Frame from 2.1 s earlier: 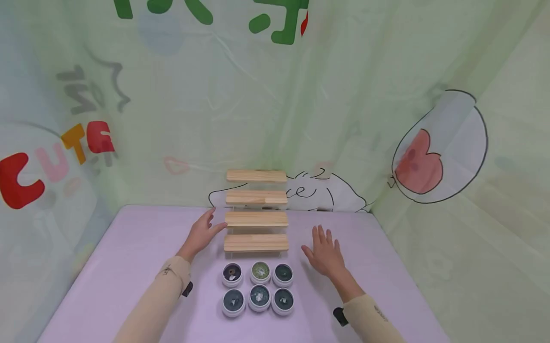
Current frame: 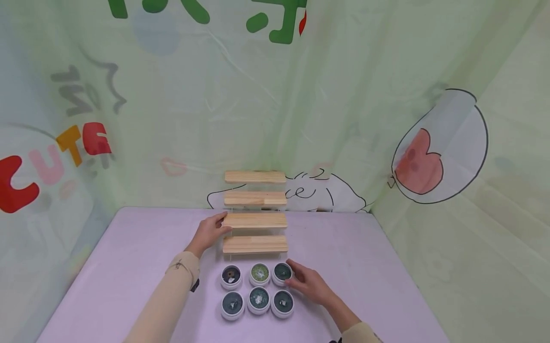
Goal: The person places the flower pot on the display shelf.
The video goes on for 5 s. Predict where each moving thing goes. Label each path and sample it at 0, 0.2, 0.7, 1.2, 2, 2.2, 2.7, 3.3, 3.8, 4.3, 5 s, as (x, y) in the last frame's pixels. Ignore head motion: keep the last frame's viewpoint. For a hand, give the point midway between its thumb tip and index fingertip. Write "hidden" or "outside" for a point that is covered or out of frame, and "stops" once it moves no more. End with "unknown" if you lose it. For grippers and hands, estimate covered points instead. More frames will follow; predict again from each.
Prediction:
small white pot with dark green top: (282, 273) (282, 274) (281, 273) (284, 256) (262, 196) (258, 190) (248, 174) stops
right hand: (298, 269) (296, 270) (294, 268) (297, 254) (274, 194) (272, 187) (262, 170) (261, 170) (261, 167) (271, 174) (289, 228)

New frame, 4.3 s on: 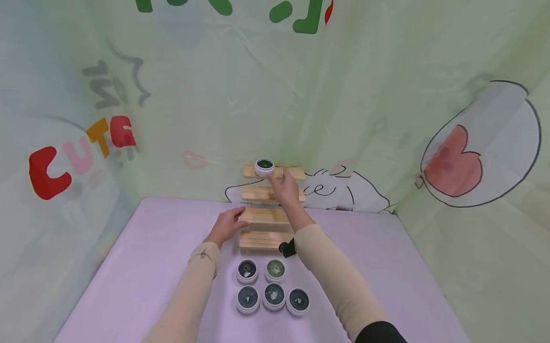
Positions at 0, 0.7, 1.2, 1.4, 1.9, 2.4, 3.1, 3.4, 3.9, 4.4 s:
small white pot with dark green top: (298, 301) (298, 301) (298, 301) (298, 301) (299, 302) (299, 300) (302, 242) (299, 220) (296, 180) (290, 172)
right hand: (290, 171) (308, 227) (315, 277) (315, 290) (311, 300) (310, 296) (317, 240) (313, 217) (309, 178) (303, 169)

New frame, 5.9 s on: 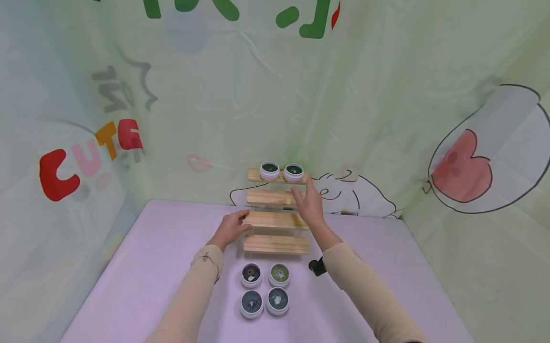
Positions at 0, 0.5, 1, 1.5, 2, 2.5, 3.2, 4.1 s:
small white pot with teal top: (278, 301) (278, 301) (278, 301) (278, 301) (278, 300) (277, 300) (277, 299) (282, 257)
right hand: (314, 182) (307, 209) (300, 256) (296, 296) (293, 296) (291, 297) (290, 296) (297, 254)

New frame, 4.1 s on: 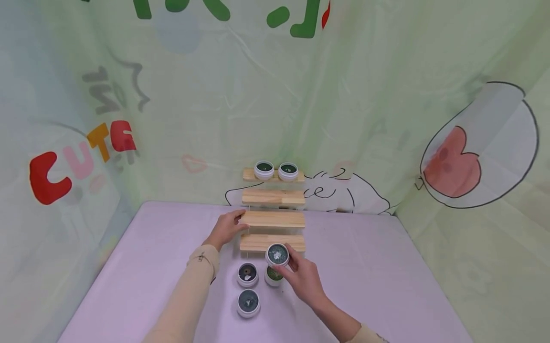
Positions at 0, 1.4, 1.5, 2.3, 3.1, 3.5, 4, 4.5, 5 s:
small white pot with teal top: (278, 255) (266, 192) stops
right hand: (293, 253) (277, 192) (276, 192) (277, 195) (292, 207) (293, 229) (291, 254) (291, 266) (289, 269)

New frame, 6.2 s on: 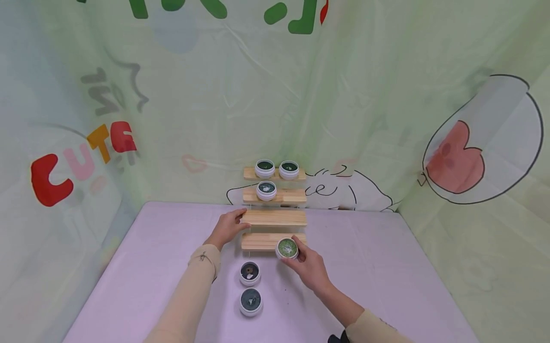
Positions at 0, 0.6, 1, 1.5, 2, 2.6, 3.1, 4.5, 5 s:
small white pot with light green top: (287, 250) (293, 207) (291, 196) (291, 191) stops
right hand: (300, 246) (308, 205) (306, 193) (306, 189) (302, 189) (305, 199) (293, 225) (263, 297) (270, 291)

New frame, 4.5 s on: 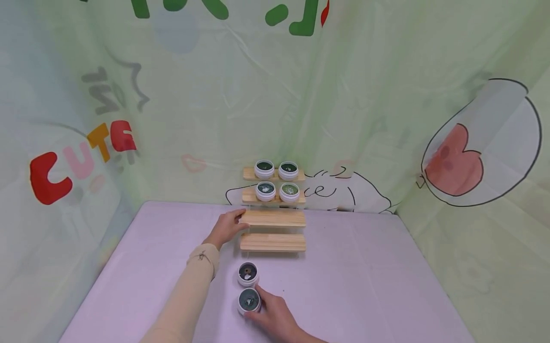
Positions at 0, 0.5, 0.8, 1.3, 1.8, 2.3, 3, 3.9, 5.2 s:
small white pot with blue-gray top: (249, 301) (256, 294) (261, 283) (268, 247) (269, 221) (268, 216) stops
right hand: (262, 297) (269, 291) (274, 279) (281, 244) (279, 222) (278, 219) (275, 214) (278, 222) (265, 270)

